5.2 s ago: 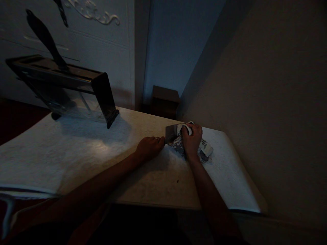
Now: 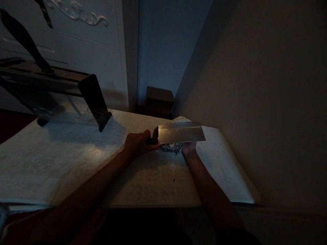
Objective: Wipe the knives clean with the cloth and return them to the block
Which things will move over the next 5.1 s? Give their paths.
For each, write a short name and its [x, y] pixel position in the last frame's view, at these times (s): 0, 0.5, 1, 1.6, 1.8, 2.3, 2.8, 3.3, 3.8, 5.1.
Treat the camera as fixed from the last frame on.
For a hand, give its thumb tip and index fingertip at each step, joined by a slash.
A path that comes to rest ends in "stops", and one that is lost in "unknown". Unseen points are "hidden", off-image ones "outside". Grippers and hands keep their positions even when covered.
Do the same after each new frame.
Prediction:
cleaver with black handle: [171, 133] [166, 123] [159, 115] [159, 116] [160, 113] [158, 108] [164, 115] [169, 116] [173, 120] [180, 122]
patterned cloth: [173, 145] [174, 136] [170, 137] [165, 140] [163, 140] [162, 135] [166, 134] [161, 133] [158, 135] [162, 133]
left hand: [160, 145]/[148, 138] [157, 133]/[148, 138] [148, 124]/[148, 133] [150, 127]/[147, 133] [150, 126]/[149, 134] [148, 129]/[147, 129] [152, 132]/[152, 134] [154, 135]/[156, 134] [150, 130]/[151, 128] [164, 146]/[162, 147]
right hand: [189, 126]/[181, 127] [188, 124]/[182, 122] [184, 124]/[177, 126] [176, 127]/[173, 130] [176, 127]/[173, 129] [174, 128]/[165, 127] [154, 141]/[157, 130] [153, 140]/[157, 133] [162, 132]/[164, 129] [174, 127]/[173, 128]

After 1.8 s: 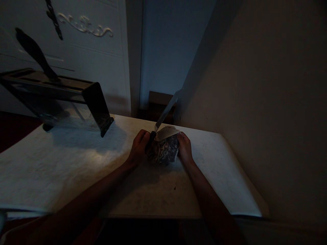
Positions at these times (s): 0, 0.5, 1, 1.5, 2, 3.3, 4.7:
cleaver with black handle: [161, 119] [159, 114] [164, 121] [170, 122] [174, 126] [181, 127] [179, 128]
patterned cloth: [164, 146] [163, 141] [167, 140] [161, 139] [159, 141] [163, 139] [160, 137]
left hand: [150, 133]/[150, 140] [148, 135]/[148, 135] [152, 138]/[153, 140] [154, 142]/[157, 140] [150, 137]/[152, 134] [164, 152]/[162, 153] [164, 152]/[159, 149]
right hand: [177, 133]/[174, 135] [174, 135]/[166, 133] [154, 148]/[158, 136] [153, 146]/[157, 139] [162, 138]/[165, 134] [175, 133]/[174, 133] [172, 134]/[173, 129]

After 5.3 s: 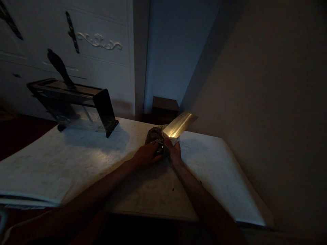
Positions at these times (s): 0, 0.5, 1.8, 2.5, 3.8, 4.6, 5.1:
cleaver with black handle: [173, 129] [174, 131] [160, 129] [88, 85] outside [61, 72] [78, 103]
patterned cloth: [157, 140] [161, 142] [163, 146] [165, 144] hidden hidden [164, 145]
left hand: [163, 155]/[159, 150] [160, 152]/[159, 145] [143, 128]/[140, 128] [17, 23]/[41, 53] outside [77, 33]/[52, 32] [90, 67]/[73, 68]
right hand: [166, 138]/[168, 133] [170, 134]/[168, 136] [176, 136]/[173, 137] [176, 135]/[173, 135] unknown

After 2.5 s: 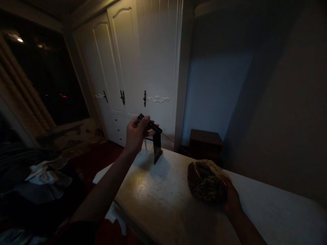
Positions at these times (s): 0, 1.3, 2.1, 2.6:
cleaver with black handle: [162, 133] [139, 113] [147, 124] [148, 138]
left hand: [149, 116]/[147, 120] [146, 90]/[134, 91] [156, 106]/[147, 108] [157, 118]/[149, 120]

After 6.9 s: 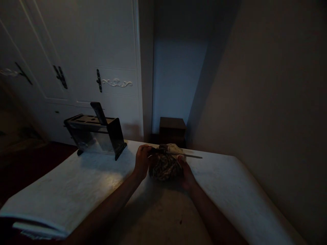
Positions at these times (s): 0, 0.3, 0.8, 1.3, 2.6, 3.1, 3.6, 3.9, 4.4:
patterned cloth: [167, 164] [170, 161] [170, 160] [171, 162] [175, 161] [174, 159] [176, 157] stops
honing steel with black handle: [173, 153] [180, 157] [183, 162] [182, 162] [173, 160] [166, 156] [163, 156] stops
left hand: [151, 147]/[148, 148] [161, 158]/[158, 156] [165, 169]/[164, 167] [162, 161]/[162, 162] [155, 161]/[158, 155] [146, 156]/[148, 152] unknown
right hand: [179, 156]/[172, 154] [178, 157]/[176, 155] [178, 157]/[179, 154] [180, 157]/[178, 156] [186, 152]/[184, 152] [186, 152]/[183, 152] [190, 152]/[183, 150] [189, 152]/[183, 150] [191, 152]/[188, 150]

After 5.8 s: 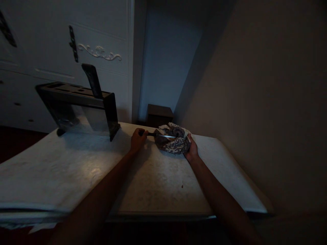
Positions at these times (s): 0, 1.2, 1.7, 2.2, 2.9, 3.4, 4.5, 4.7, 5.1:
patterned cloth: [172, 139] [172, 139] [172, 139] [170, 141] [167, 145] stops
honing steel with black handle: [162, 136] [161, 137] [161, 136] [170, 137] [179, 142] [180, 143] [182, 140] [182, 137] [181, 127]
left hand: [147, 131]/[144, 131] [146, 132]/[145, 132] [146, 131]/[144, 132] [155, 135]/[151, 136] [159, 143]/[159, 139] [160, 144]/[159, 138] [161, 138]/[159, 142] unknown

